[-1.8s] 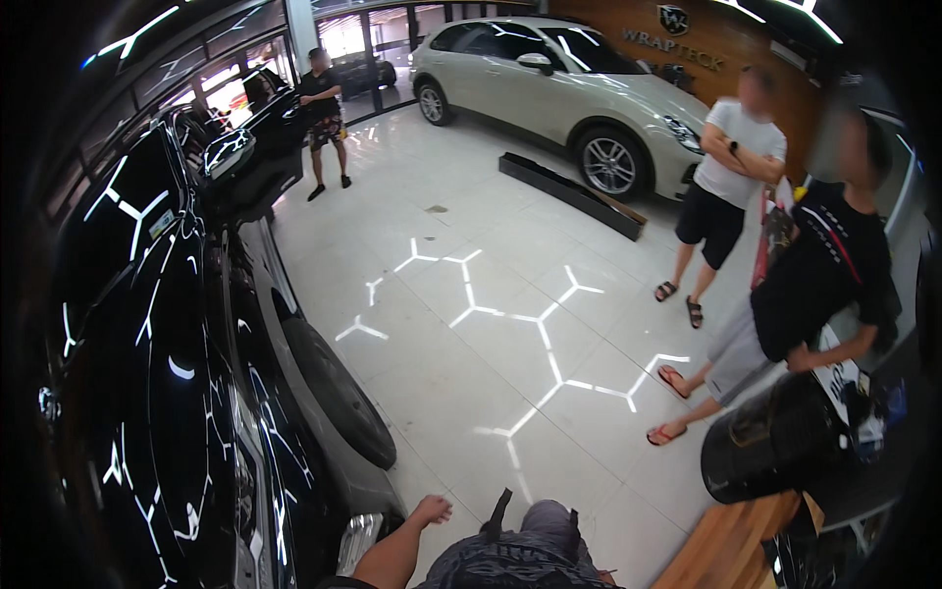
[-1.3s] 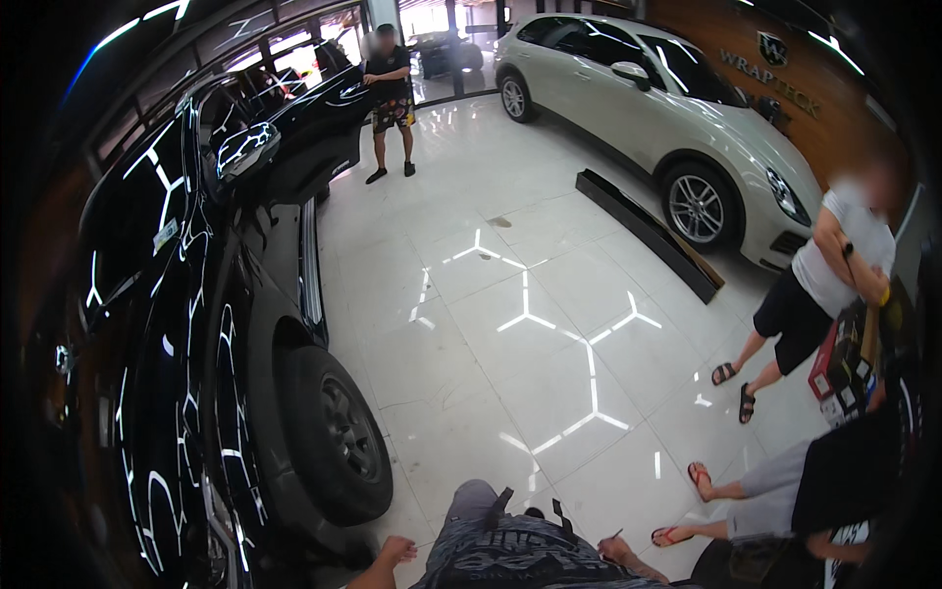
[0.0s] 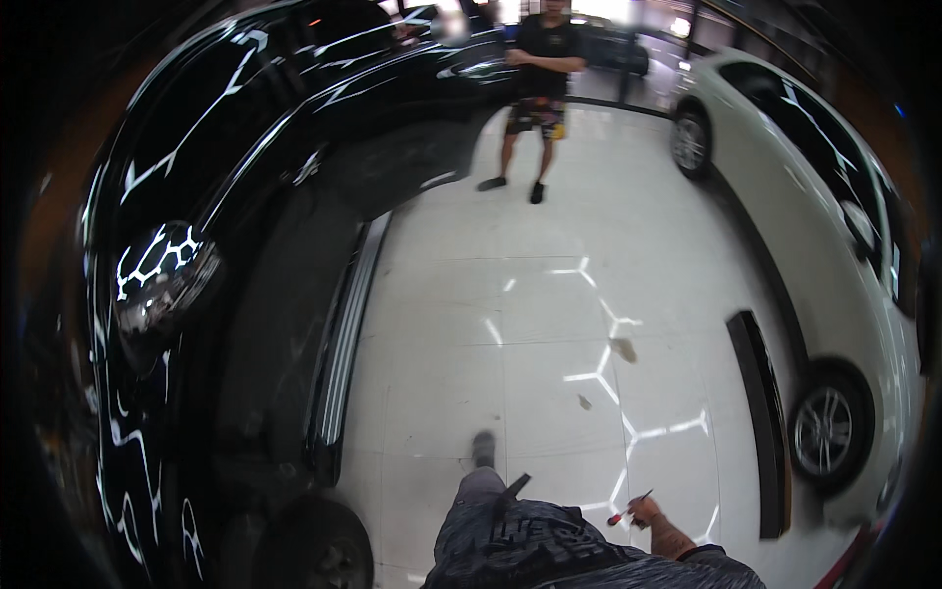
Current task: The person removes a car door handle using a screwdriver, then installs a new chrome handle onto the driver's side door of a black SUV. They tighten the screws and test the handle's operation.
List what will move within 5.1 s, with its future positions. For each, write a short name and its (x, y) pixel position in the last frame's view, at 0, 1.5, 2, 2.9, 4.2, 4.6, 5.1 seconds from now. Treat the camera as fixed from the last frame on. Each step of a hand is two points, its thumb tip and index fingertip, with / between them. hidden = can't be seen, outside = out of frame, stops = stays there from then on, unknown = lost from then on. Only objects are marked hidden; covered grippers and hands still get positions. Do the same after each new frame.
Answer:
long screwdriver with red and black handle: (630, 508) (543, 227) (549, 215) (492, 166) (363, 157) (281, 231) (225, 274)
small chrome handle cap: hidden hidden hidden (506, 142) (351, 121) (292, 169) (209, 212)
black SUV driver's door: (243, 302) (282, 188) (284, 205) (405, 159) outside stops
chrome door handle: (306, 168) (302, 176) (307, 191) hidden hidden hidden hidden
left hand: (406, 538)/(412, 547) (304, 168)/(294, 183) (313, 187)/(302, 200) (472, 179)/(455, 202) (425, 168)/(406, 184) (307, 231)/(302, 238) (223, 287)/(218, 287)
right hand: (630, 502)/(628, 511) (537, 226)/(539, 234) (542, 210)/(547, 218) (492, 162)/(494, 170) (353, 157)/(366, 159) (292, 186)/(289, 191) (215, 223)/(212, 226)

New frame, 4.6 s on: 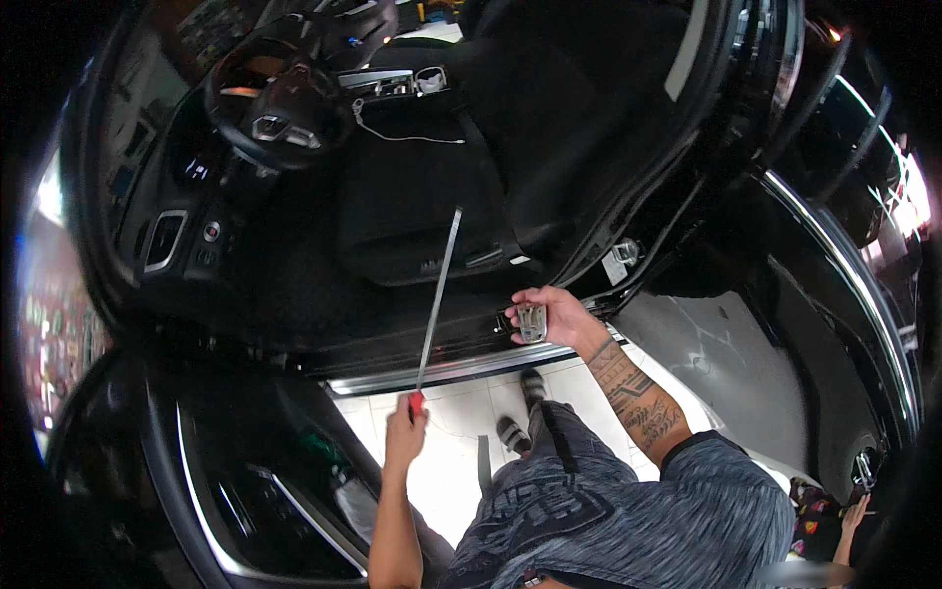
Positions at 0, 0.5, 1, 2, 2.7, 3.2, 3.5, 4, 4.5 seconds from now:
long screwdriver with red and black handle: (433, 327) (403, 192) (413, 207) (414, 177) (511, 471) outside outside outside outside
small chrome handle cap: (531, 322) (416, 122) (425, 55) (441, 26) hidden hidden hidden hidden hidden
black SUV driver's door: (235, 479) (235, 479) (235, 479) (235, 479) (235, 479) (235, 479) outside outside outside
left hand: (425, 405)/(415, 396) (369, 219)/(367, 208) (384, 225)/(387, 222) (372, 211)/(370, 202) (499, 500)/(494, 491) outside outside outside outside
right hand: (531, 297)/(518, 298) (431, 133)/(426, 131) (428, 52)/(426, 54) (455, 173)/(453, 177) (479, 498)/(468, 493) outside outside outside outside

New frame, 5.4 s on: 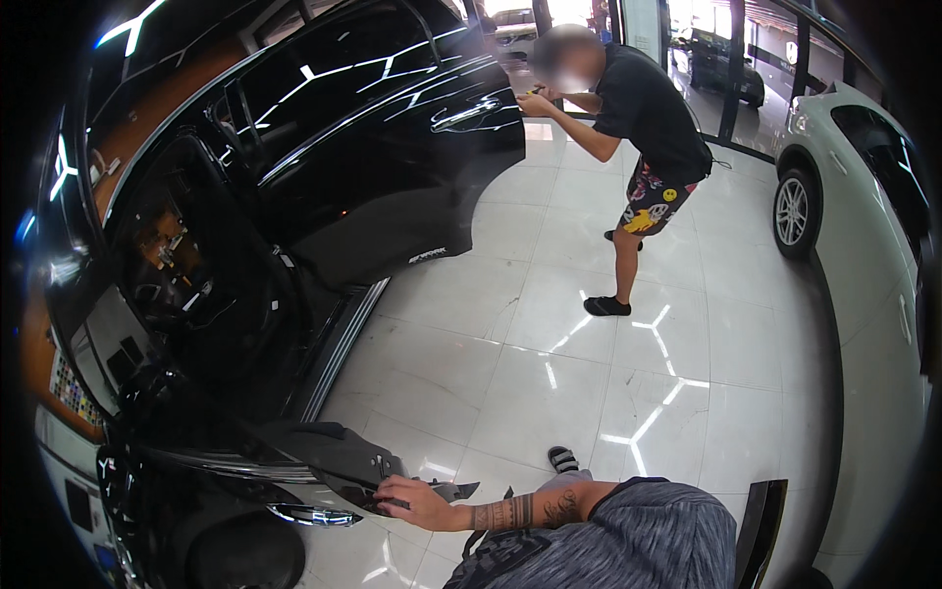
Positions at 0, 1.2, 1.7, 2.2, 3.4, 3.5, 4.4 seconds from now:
long screwdriver with red and black handle: hidden outside outside outside outside outside (432, 585)
black SUV driver's door: (243, 442) (263, 450) (250, 455) (261, 468) (280, 474) (281, 468) (307, 484)
left hand: outside outside outside outside outside outside outside/(440, 588)
right hand: (384, 511)/(379, 498) (379, 498)/(382, 493) (385, 503)/(381, 494) (384, 500)/(382, 493) (391, 507)/(390, 497) (391, 502)/(392, 492) (475, 531)/(451, 520)

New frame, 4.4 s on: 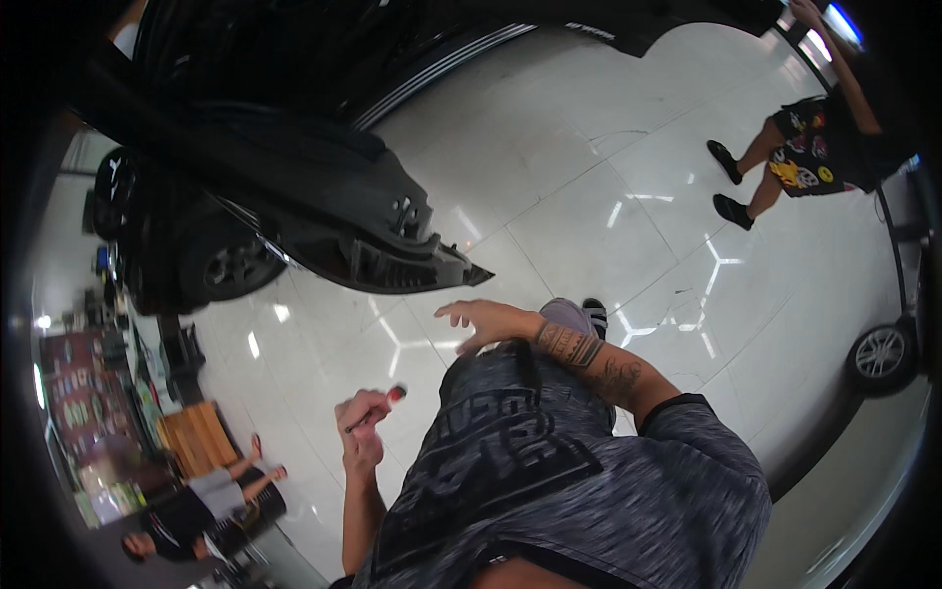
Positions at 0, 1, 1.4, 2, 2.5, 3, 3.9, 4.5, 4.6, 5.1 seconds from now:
long screwdriver with red and black handle: (374, 409) (545, 376) (527, 404) (545, 404) (552, 397) (545, 399) (571, 390) (558, 398) (559, 394) (575, 395)
black SUV driver's door: (294, 199) (294, 199) (294, 199) (294, 199) (294, 199) (294, 199) (294, 188) (266, 192) stops
left hand: (363, 426)/(382, 411) (416, 280)/(433, 276) (388, 300)/(409, 303) (376, 293)/(399, 300) (380, 290)/(402, 300) (399, 302)/(425, 311) (298, 265)/(318, 248) (289, 252)/(314, 247) (289, 249)/(315, 246) (296, 243)/(312, 232)
right hand: (459, 347)/(444, 318) (608, 429)/(606, 404) (581, 455)/(583, 425) (615, 439)/(606, 406) (618, 448)/(595, 417) (639, 462)/(633, 432) (684, 434)/(653, 436) (646, 436)/(644, 408) (642, 436)/(637, 408) (665, 430)/(650, 415)

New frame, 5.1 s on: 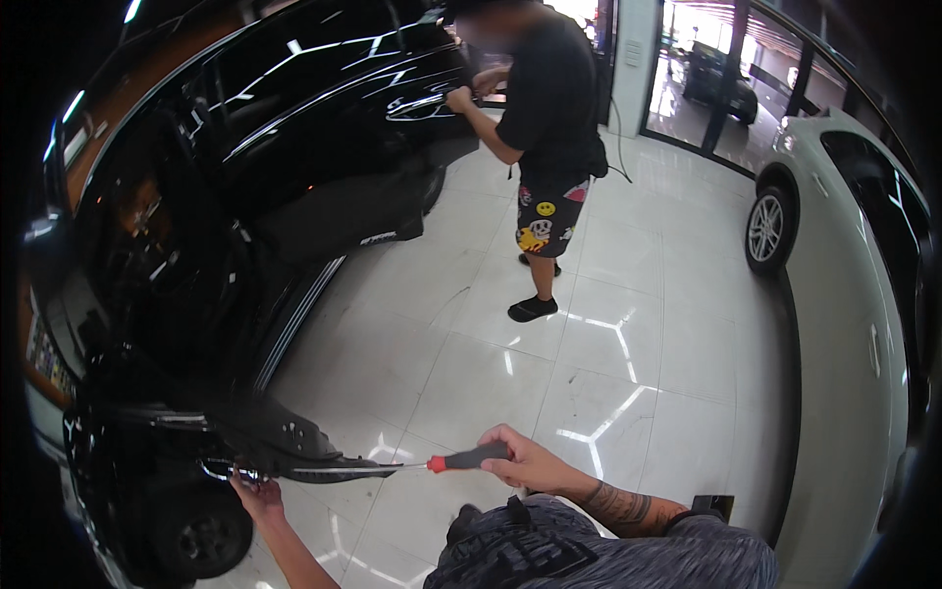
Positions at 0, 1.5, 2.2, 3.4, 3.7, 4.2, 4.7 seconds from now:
long screwdriver with red and black handle: (405, 467) (399, 455) (394, 454) (394, 448) (391, 445) (398, 440) (399, 450)
right hand: (487, 451)/(482, 454) (486, 432)/(481, 424) (478, 427)/(473, 416) (479, 424)/(471, 414) (474, 407)/(468, 401) (477, 410)/(471, 406) (476, 425)/(469, 410)

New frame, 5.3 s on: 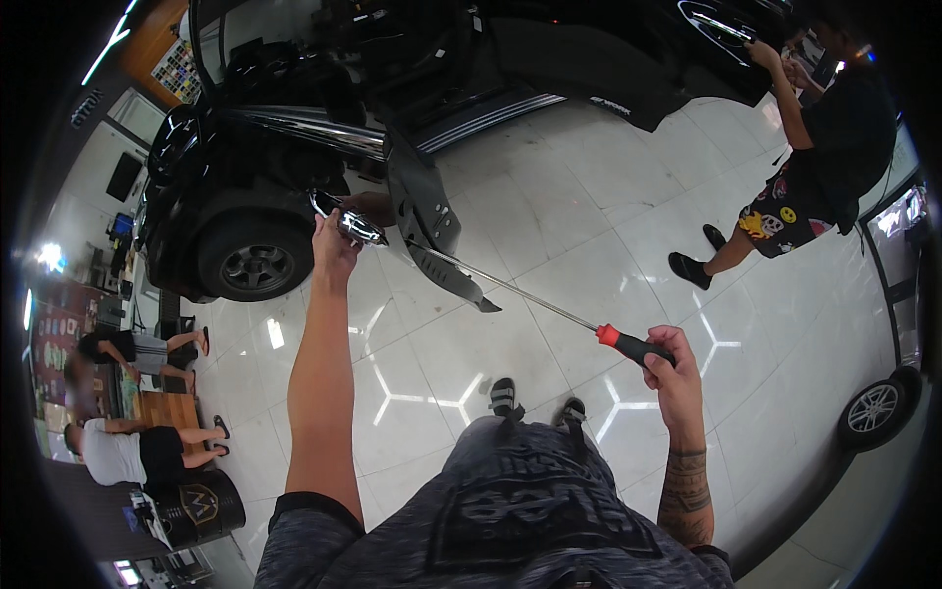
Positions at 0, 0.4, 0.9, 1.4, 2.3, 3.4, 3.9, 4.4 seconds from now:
long screwdriver with red and black handle: (559, 312) (560, 310) (563, 305) (568, 280) (560, 296) (565, 304) (576, 306) (566, 316)
left hand: (336, 211)/(336, 206) (336, 219)/(334, 204) (356, 220)/(366, 225) (359, 233)/(362, 233) (383, 245)/(369, 249) (354, 221)/(360, 225) stops
right hand: (649, 360)/(652, 335) (657, 353)/(658, 332) (643, 343)/(652, 325) (658, 299)/(656, 300) (653, 331)/(645, 317) (661, 337)/(657, 327) (670, 350)/(675, 326) (664, 354)/(664, 336)

